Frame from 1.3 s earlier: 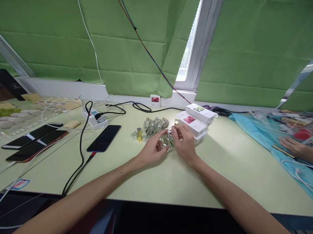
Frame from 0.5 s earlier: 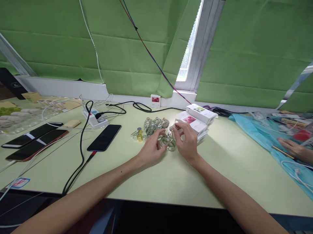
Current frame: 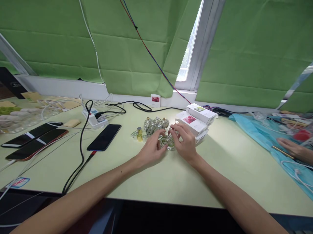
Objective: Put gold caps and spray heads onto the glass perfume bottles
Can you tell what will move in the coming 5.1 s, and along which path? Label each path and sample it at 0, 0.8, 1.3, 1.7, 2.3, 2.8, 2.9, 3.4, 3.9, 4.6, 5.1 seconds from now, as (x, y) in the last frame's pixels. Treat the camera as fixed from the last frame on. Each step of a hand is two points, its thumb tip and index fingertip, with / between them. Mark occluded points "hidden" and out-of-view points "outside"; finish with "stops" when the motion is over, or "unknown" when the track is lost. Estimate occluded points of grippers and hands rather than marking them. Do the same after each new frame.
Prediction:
right hand: (173, 130)/(169, 128) (170, 133)/(167, 132) stops

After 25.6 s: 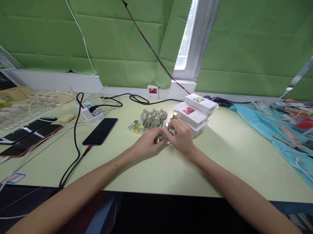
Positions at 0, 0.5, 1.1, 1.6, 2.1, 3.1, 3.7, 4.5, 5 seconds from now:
left hand: (167, 140)/(164, 139) (166, 139)/(164, 139) (166, 139)/(165, 136) (165, 139)/(163, 137) (163, 138)/(160, 139) (167, 139)/(167, 133) (166, 139)/(165, 135) (166, 138)/(164, 137) (166, 140)/(163, 138)
right hand: (162, 127)/(170, 132) (163, 128)/(164, 128) (164, 131)/(165, 128) (163, 130)/(166, 130) (163, 129)/(166, 133) (166, 128)/(163, 128) (165, 129)/(164, 131) (163, 129)/(165, 126) (163, 129)/(165, 123)

